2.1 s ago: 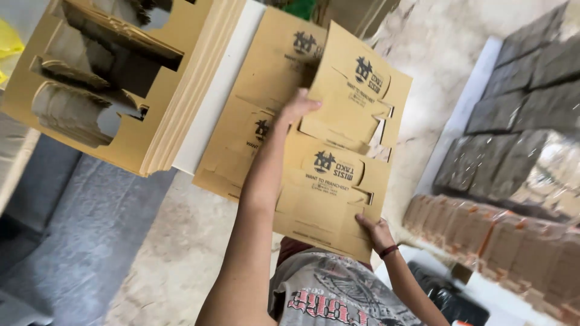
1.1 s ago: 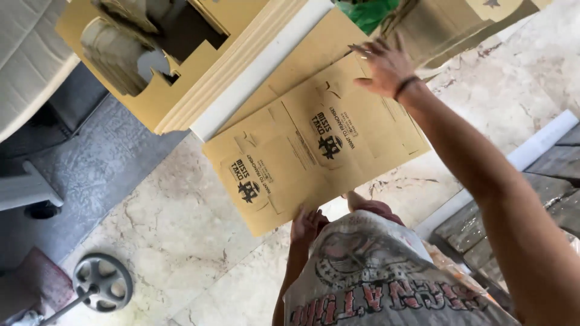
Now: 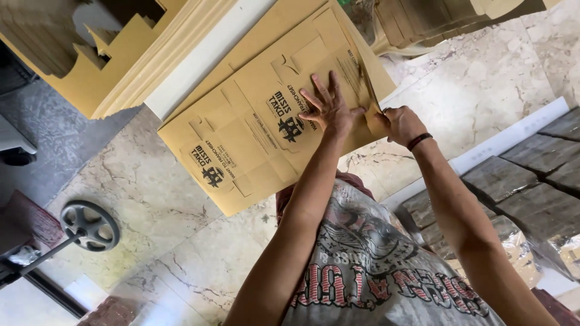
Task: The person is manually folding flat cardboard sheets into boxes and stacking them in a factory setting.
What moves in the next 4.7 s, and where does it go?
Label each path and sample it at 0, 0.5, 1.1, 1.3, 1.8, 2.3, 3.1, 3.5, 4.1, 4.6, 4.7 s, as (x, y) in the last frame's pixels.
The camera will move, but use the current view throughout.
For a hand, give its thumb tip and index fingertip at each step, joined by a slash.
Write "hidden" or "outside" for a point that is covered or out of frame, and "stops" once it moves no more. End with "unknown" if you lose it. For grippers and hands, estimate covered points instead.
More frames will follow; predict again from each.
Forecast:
large die-cut cardboard sheet: (272, 113) (267, 117) (276, 123) (281, 125) (280, 126) (274, 119) (284, 115) (287, 112) (282, 113) (279, 122) (274, 124)
left hand: (364, 106)/(331, 72) (364, 107)/(330, 71) (328, 149)/(328, 99) (321, 145)/(329, 102) (299, 125)/(328, 100) (291, 117)/(333, 112) (286, 130)/(313, 109) (296, 137)/(306, 113) (376, 143)/(375, 129) (387, 147)/(379, 140) (384, 147)/(376, 141)
right hand: (379, 117)/(385, 126) (372, 122)/(387, 131) (330, 144)/(326, 147) (331, 147)/(330, 153) (329, 134)/(329, 143) (323, 134)/(327, 144) (310, 156)/(312, 154) (382, 123)/(377, 129) (390, 112)/(389, 114) (376, 101)/(376, 106) (368, 105)/(369, 109)

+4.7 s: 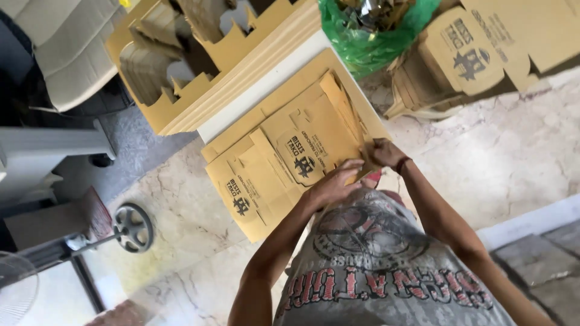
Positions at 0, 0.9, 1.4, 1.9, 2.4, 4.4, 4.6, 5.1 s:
large die-cut cardboard sheet: (288, 158) (290, 161) (289, 159) (288, 159) (292, 166) (292, 166) (299, 163) (307, 156)
printed cardboard box blanks: hidden (343, 132) (338, 130) (338, 133) (404, 135) (504, 33) (489, 50) (489, 50)
left hand: (363, 187)/(358, 181) (350, 187)/(350, 177) (365, 180)/(373, 165) (362, 175)/(365, 169) (367, 175)/(369, 168) (388, 113)/(375, 80) (307, 189)/(286, 189) (247, 236)/(253, 232)
right hand: (362, 152)/(365, 156) (392, 146)/(401, 147) (389, 143)/(400, 149) (382, 145)/(387, 150) (439, 135)/(456, 145) outside (488, 116)/(506, 103) (393, 157)/(399, 154)

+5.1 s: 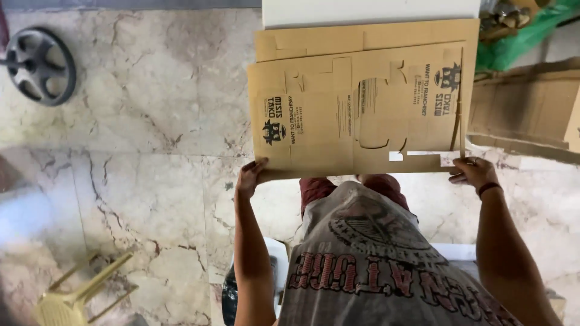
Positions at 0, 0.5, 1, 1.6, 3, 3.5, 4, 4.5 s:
large die-cut cardboard sheet: (355, 113) (356, 114) (361, 102) (363, 107) (355, 116) (343, 124) stops
left hand: (267, 161)/(269, 160) (271, 157)/(273, 154) (277, 145)/(279, 146) (284, 146)/(263, 133) (352, 142)/(337, 98) (337, 141)/(338, 101) (299, 138)/(328, 123) (292, 128)/(328, 121)
right hand: (452, 163)/(455, 163) (456, 159)/(456, 161) (470, 141)/(473, 141) (382, 148)/(370, 155) (340, 154)/(337, 155) (340, 157)/(343, 174) (309, 152)/(308, 172) (306, 150)/(308, 167)

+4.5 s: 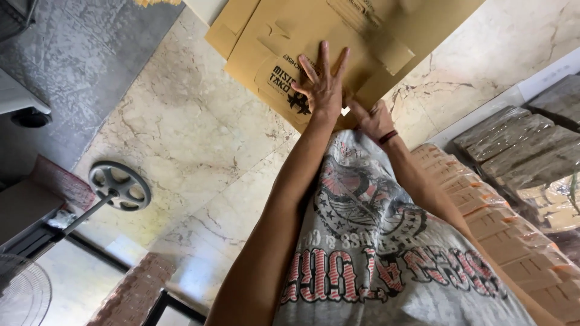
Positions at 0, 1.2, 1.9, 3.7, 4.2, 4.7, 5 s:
large die-cut cardboard sheet: (358, 36) (370, 3) outside outside outside outside outside
left hand: (315, 88)/(346, 49) (316, 86)/(311, 53) (300, 119)/(284, 127) (232, 75)/(183, 64) (286, 61)/(255, 41) (285, 101)/(261, 87) (314, 107)/(295, 102)
right hand: (347, 101)/(363, 115) (358, 102)/(363, 116) outside unknown

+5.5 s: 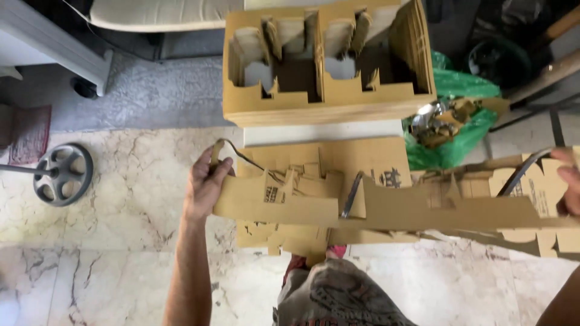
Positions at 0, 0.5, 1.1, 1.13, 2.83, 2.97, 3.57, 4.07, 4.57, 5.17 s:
large die-cut cardboard sheet: (372, 199) (336, 38) (324, 46) (323, 47) (252, 98) stops
printed cardboard box blanks: (295, 213) (295, 213) (295, 213) (295, 213) (285, 208) (288, 202) (298, 216) (291, 219) (299, 225) (296, 212)
left hand: (228, 159)/(223, 141) (209, 35)/(198, 21) (251, 118)/(249, 78) (248, 118)/(248, 81) (263, 237)/(241, 216) (266, 209)/(251, 187) (287, 194)/(287, 173) (285, 182)/(281, 179) (291, 202)/(291, 183) (276, 196)/(271, 184)
right hand: (559, 162)/(551, 146) (502, 11)/outside (408, 111)/(417, 75) (407, 111)/(412, 78) (314, 222)/(320, 192) (312, 224)/(322, 206) (295, 249)/(289, 248) (303, 248)/(302, 254) (305, 247)/(300, 255) (313, 250)/(315, 240)

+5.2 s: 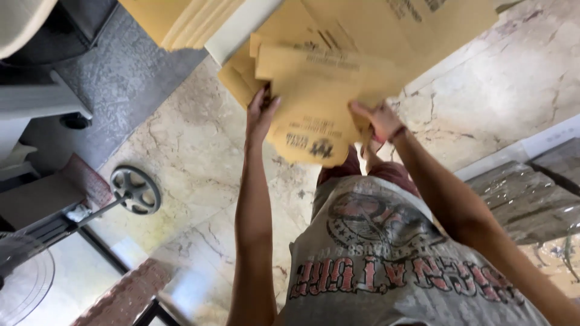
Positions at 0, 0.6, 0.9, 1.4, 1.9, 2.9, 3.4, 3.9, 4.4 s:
printed cardboard box blanks: (319, 100) (328, 108) (329, 108) (333, 106) (331, 106) (331, 105) (334, 106) (332, 102) (332, 100)
left hand: (283, 100)/(270, 91) (282, 119)/(278, 100) (284, 139)/(282, 109) (289, 135)/(288, 113) (283, 122)/(288, 112) (286, 134)/(281, 113) (286, 129)/(284, 111) (287, 126)/(283, 110) (272, 121)/(271, 103)
right hand: (360, 124)/(356, 113) (368, 127)/(381, 106) (369, 146)/(379, 113) (371, 135)/(380, 117) (373, 136)/(376, 119) (376, 135)/(381, 121) (373, 136)/(377, 130) (372, 134)/(377, 131) (377, 131)/(381, 129)

